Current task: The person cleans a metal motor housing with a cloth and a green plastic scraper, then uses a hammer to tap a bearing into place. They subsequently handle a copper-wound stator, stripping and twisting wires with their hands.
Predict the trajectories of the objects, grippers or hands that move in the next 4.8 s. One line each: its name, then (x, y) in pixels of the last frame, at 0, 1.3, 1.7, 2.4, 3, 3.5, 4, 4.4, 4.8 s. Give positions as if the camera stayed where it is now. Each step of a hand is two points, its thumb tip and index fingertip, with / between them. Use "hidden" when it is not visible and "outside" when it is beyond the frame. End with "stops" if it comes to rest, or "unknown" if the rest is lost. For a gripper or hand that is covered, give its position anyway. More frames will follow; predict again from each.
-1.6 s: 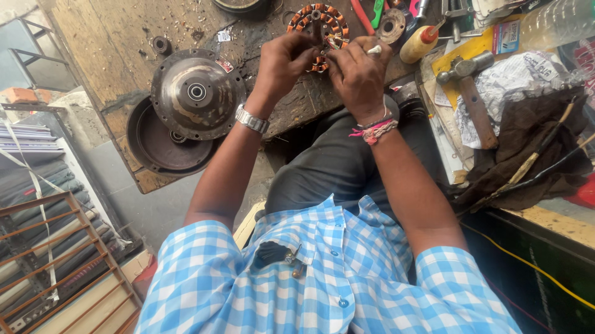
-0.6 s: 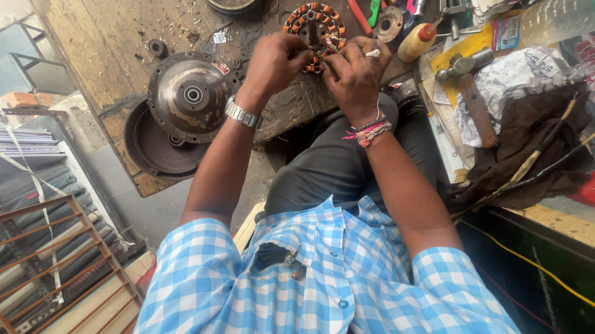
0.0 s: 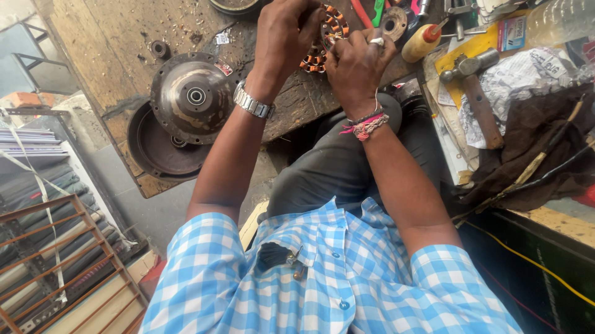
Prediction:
right hand: (330, 51)/(338, 53) (326, 34)/(326, 4) (331, 29)/(326, 24) (334, 44)/(343, 36) (340, 51)/(345, 55) (328, 46)/(336, 45) (325, 42)/(328, 42) (322, 39)/(326, 41) (319, 39)/(320, 37)

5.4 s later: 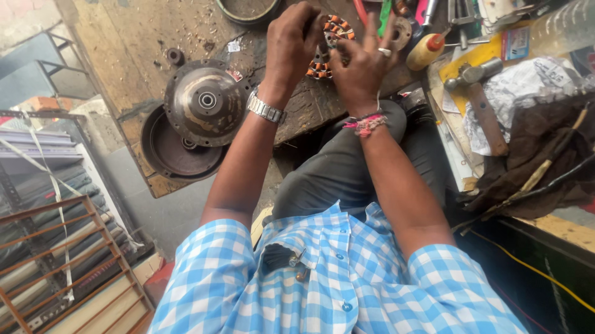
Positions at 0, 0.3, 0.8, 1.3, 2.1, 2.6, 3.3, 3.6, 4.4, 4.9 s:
left hand: (323, 15)/(316, 14) (325, 18)/(318, 17) (320, 16)/(313, 13) (319, 15)/(312, 11) (316, 18)/(310, 16) (320, 21)/(317, 15) (316, 20)/(313, 16) (317, 21)/(314, 16) (317, 20)/(314, 17) (326, 33)/(314, 8)

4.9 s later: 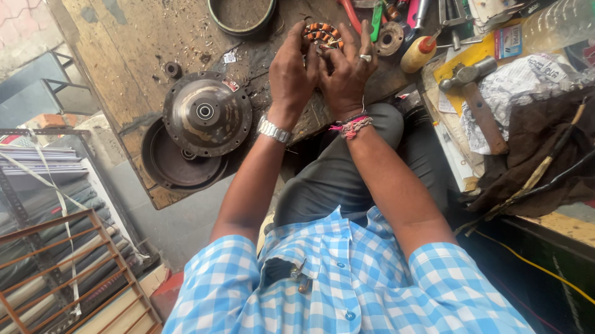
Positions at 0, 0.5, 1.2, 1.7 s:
right hand: (319, 59)/(326, 61) (318, 56)/(322, 58) (327, 70)/(327, 61) (477, 20)/(487, 8)

